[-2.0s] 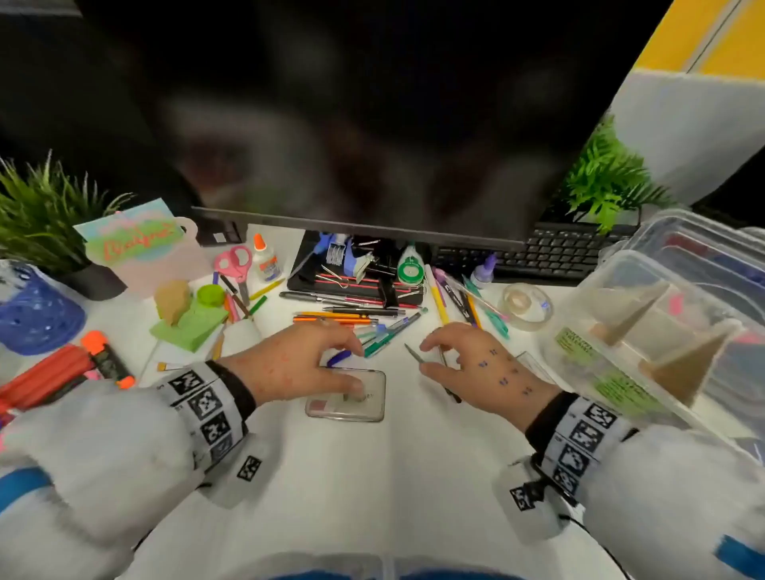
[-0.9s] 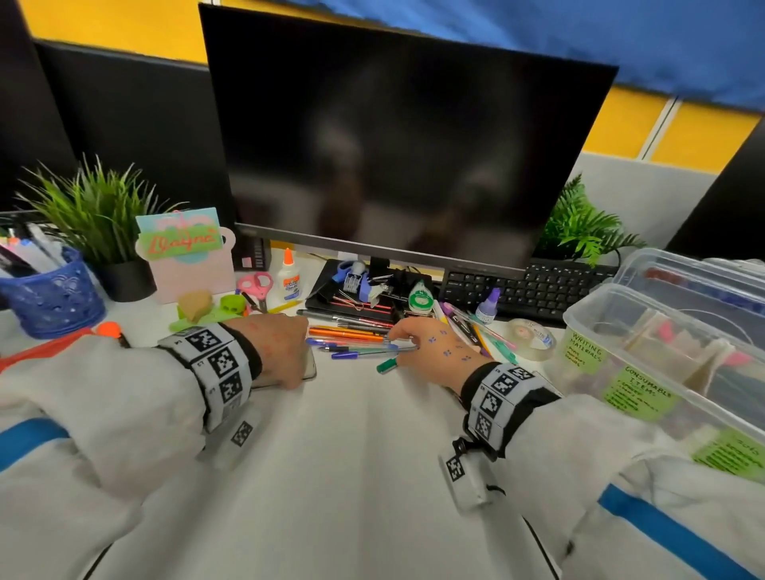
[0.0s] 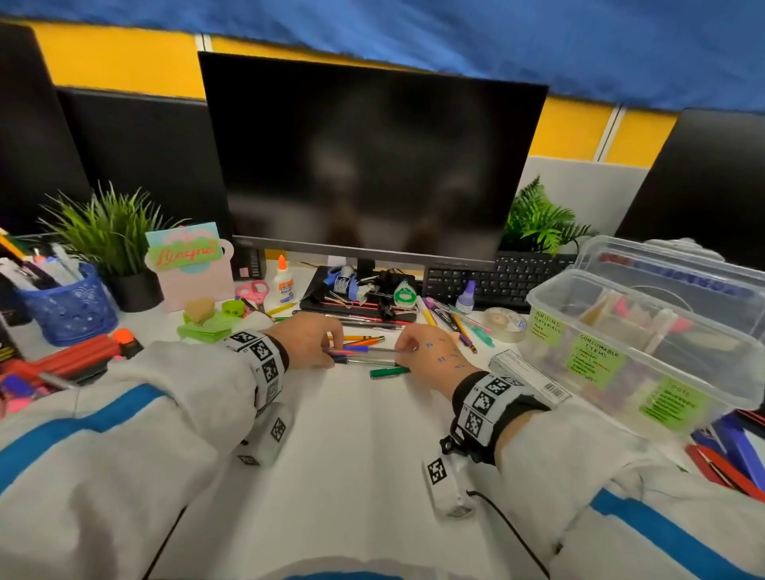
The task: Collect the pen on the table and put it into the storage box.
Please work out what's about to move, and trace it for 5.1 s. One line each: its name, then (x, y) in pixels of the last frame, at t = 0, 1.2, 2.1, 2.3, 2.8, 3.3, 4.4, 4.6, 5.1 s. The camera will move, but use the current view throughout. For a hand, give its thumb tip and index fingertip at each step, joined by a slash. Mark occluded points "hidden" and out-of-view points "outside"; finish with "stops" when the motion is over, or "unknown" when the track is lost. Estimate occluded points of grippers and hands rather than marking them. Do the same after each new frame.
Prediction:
bunch of blue, green and orange pens: (362, 354) (378, 302) (400, 309) (397, 325) (370, 301) (364, 322) (387, 277) (391, 279) (384, 313)
bunch of black and pink pens: (443, 316) (443, 316) (443, 316) (443, 316) (443, 316) (443, 313) (429, 264) (457, 266) (466, 299)
left hand: (335, 362)/(339, 348) (373, 302)/(373, 293) (392, 276)/(408, 294) (412, 295)/(419, 311) (383, 314)/(371, 303) (370, 342)/(359, 325) (412, 299)/(398, 291) (409, 294)/(389, 298) (377, 324)/(379, 310)
right hand: (398, 357)/(395, 353) (378, 329)/(383, 332) (398, 309)/(389, 312) (402, 315)/(394, 327) (460, 304)/(449, 300) (455, 314)/(457, 308) (401, 284)/(408, 289) (430, 258)/(426, 280) (474, 316)/(476, 314)

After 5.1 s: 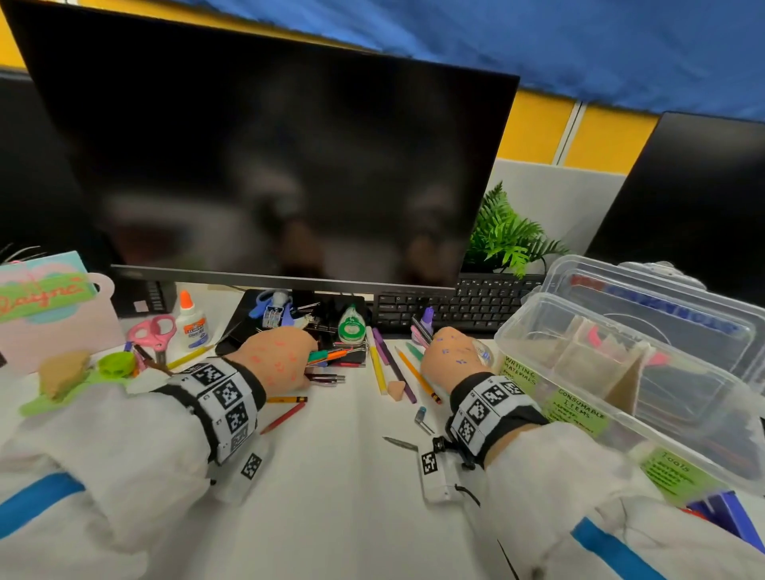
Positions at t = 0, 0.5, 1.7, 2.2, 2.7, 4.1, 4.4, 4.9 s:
bunch of blue, green and orange pens: (323, 356) (322, 329) (540, 297) (557, 298) (518, 353) hidden hidden hidden
bunch of black and pink pens: (422, 331) (417, 336) (566, 293) hidden hidden hidden hidden hidden
bunch of red, yellow and grey pencils: hidden hidden hidden hidden hidden (295, 418) (274, 327) (269, 373)
left hand: (314, 372)/(317, 351) (351, 326)/(340, 342) (568, 243)/(541, 262) (548, 276)/(513, 295) (510, 327)/(507, 348) (291, 418)/(322, 384) (275, 326)/(286, 337) (262, 385)/(267, 373)
right hand: (433, 353)/(435, 348) (405, 330)/(398, 339) (542, 278)/(525, 272) (548, 289)/(539, 285) (513, 338)/(506, 331) (402, 377)/(401, 364) (352, 363)/(334, 358) (348, 365)/(352, 372)

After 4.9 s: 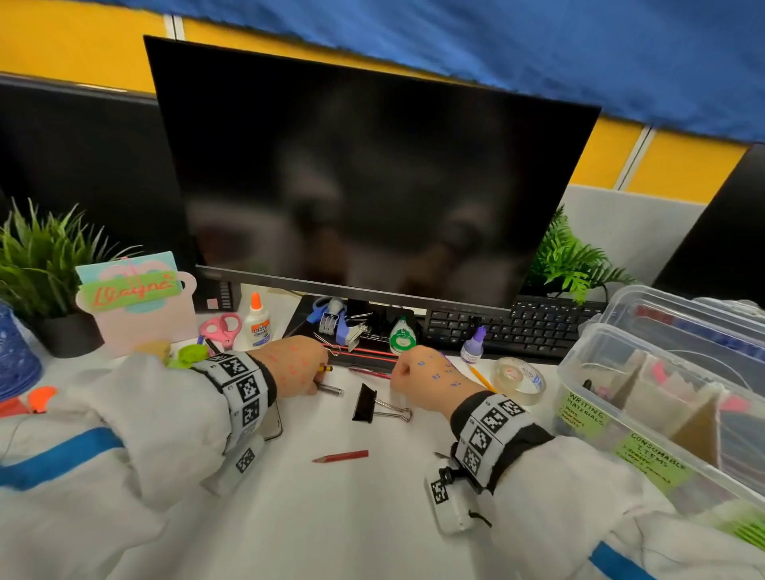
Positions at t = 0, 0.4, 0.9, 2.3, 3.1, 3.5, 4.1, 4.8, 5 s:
Artline metal stamp pad tin: (271, 421) (271, 421) (271, 421) (249, 452) (239, 468) (239, 468) hidden hidden hidden
bunch of red, yellow and grey pencils: (325, 377) (314, 342) (220, 328) (320, 415) (263, 347) (337, 336) (519, 345) (606, 342) (586, 372)
bunch of short colored pencils: hidden hidden hidden hidden hidden (269, 330) (467, 346) hidden hidden
left hand: (319, 388)/(323, 377) (326, 337)/(329, 340) (218, 337)/(229, 331) (254, 487)/(278, 425) (237, 376)/(248, 372) (276, 313)/(279, 322) (461, 330)/(483, 336) (517, 328)/(537, 334) (567, 335)/(538, 366)
right hand: (400, 376)/(404, 384) (379, 302)/(383, 310) (255, 301)/(251, 323) (324, 457)/(328, 446) (248, 385)/(272, 360) (305, 335)/(304, 348) (481, 331)/(482, 339) (572, 294)/(580, 317) (578, 335)/(580, 343)

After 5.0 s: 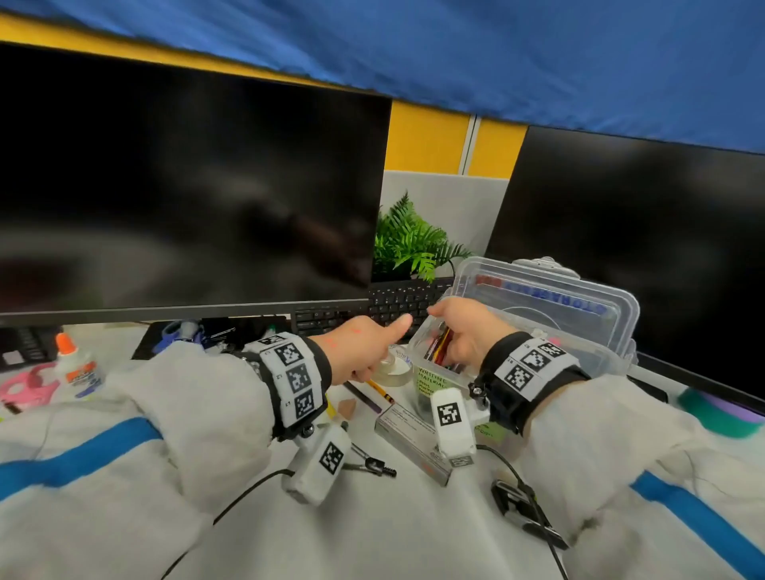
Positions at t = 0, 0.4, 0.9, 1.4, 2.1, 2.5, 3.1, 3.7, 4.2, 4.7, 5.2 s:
bunch of purple, yellow and white pens and pencils: (367, 395) (367, 395) (337, 378) (345, 370) (380, 331) (467, 303) (460, 327) (452, 357) hidden hidden hidden
bunch of short colored pencils: hidden hidden hidden (289, 339) (325, 329) (380, 331) (319, 371) (303, 336) (148, 374) outside outside
left hand: (410, 314)/(397, 348) (352, 342)/(349, 360) (318, 409)/(327, 408) (305, 348)/(312, 344) (365, 349)/(365, 342) (411, 335)/(409, 335) (319, 376)/(328, 363) (324, 348)/(326, 355) (71, 329)/(75, 360) outside outside
right hand: (426, 312)/(430, 319) (382, 296)/(378, 280) (362, 382)/(362, 369) (363, 380)/(367, 372) (360, 322)/(360, 340) (449, 316)/(454, 306) (402, 324)/(426, 321) (336, 349)/(326, 342) (92, 397)/(91, 398) (60, 414)/(56, 412) (93, 430)/(99, 404)

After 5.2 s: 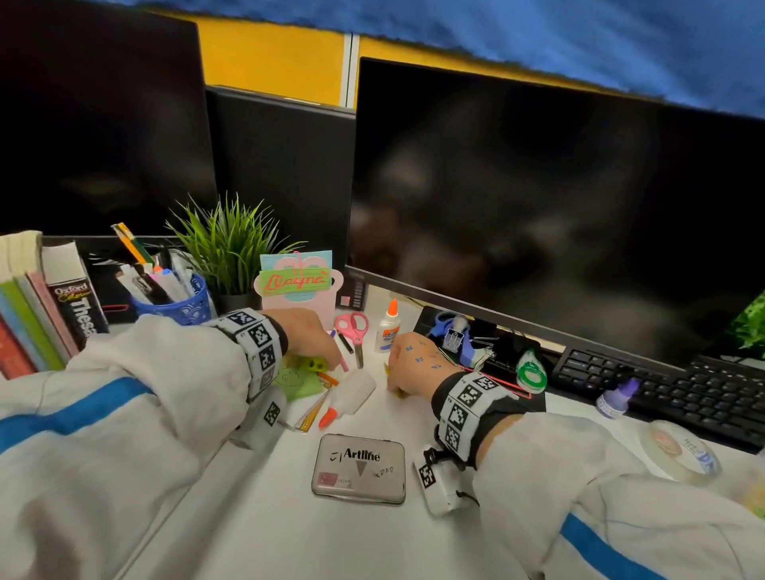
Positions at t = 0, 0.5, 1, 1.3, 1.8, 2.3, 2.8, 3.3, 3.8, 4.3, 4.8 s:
bunch of short colored pencils: (331, 335) (331, 336) (333, 340) (336, 337) (324, 330) (317, 318) (332, 332) (321, 316) (306, 331) (360, 341) (563, 343)
left hand: (338, 366)/(317, 358) (331, 349)/(318, 343) (325, 342)/(321, 335) (339, 328)/(327, 337) (331, 321)/(337, 307) (330, 303)/(333, 323) (341, 314)/(332, 341) (327, 298)/(335, 316) (320, 308)/(324, 323) (383, 319)/(388, 333) (585, 331)/(599, 349)
right hand: (390, 380)/(393, 361) (349, 330)/(355, 329) (336, 354)/(348, 339) (341, 354)/(358, 362) (352, 324)/(355, 337) (347, 319)/(350, 331) (325, 339)/(346, 338) (344, 323)/(337, 318) (321, 382)/(341, 364) (388, 345)/(370, 342) (564, 389)/(599, 324)

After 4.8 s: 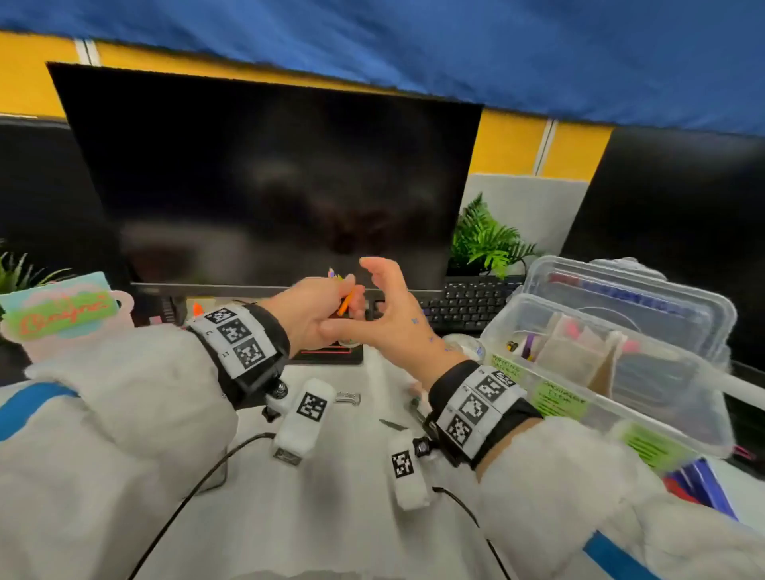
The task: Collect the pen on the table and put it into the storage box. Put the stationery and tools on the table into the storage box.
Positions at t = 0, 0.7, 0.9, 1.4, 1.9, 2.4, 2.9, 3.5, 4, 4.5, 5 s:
bunch of short colored pencils: (342, 297) (540, 326) (555, 319) (543, 325) (536, 338) (530, 349) stops
metal drawing compass: (402, 423) (402, 423) (402, 423) (402, 423) (402, 423) (402, 423) (416, 431) (337, 436) (308, 370) (332, 371) (293, 375)
small grey carton with barcode: (488, 428) (488, 428) (488, 428) (488, 428) (488, 428) (488, 428) (485, 427) (419, 439) (371, 399) (386, 392) (423, 406)
left hand: (352, 281)/(362, 292) (565, 303)/(579, 310) (576, 308)/(588, 314) (560, 314)/(563, 328) (545, 360)/(542, 371) (542, 322)/(539, 332) (446, 431)/(454, 417) (363, 437)/(352, 427) (318, 364)/(321, 374) (325, 359)/(334, 367) (316, 339)/(315, 348)
right hand: (327, 330)/(350, 272) (518, 339)/(522, 284) (548, 349)/(557, 276) (586, 391)/(589, 391) (591, 392)/(614, 427) (590, 391)/(601, 405) (473, 426)/(472, 394) (394, 440)/(402, 416) (346, 378)/(351, 368) (352, 353)/(357, 348) (389, 387)/(400, 368)

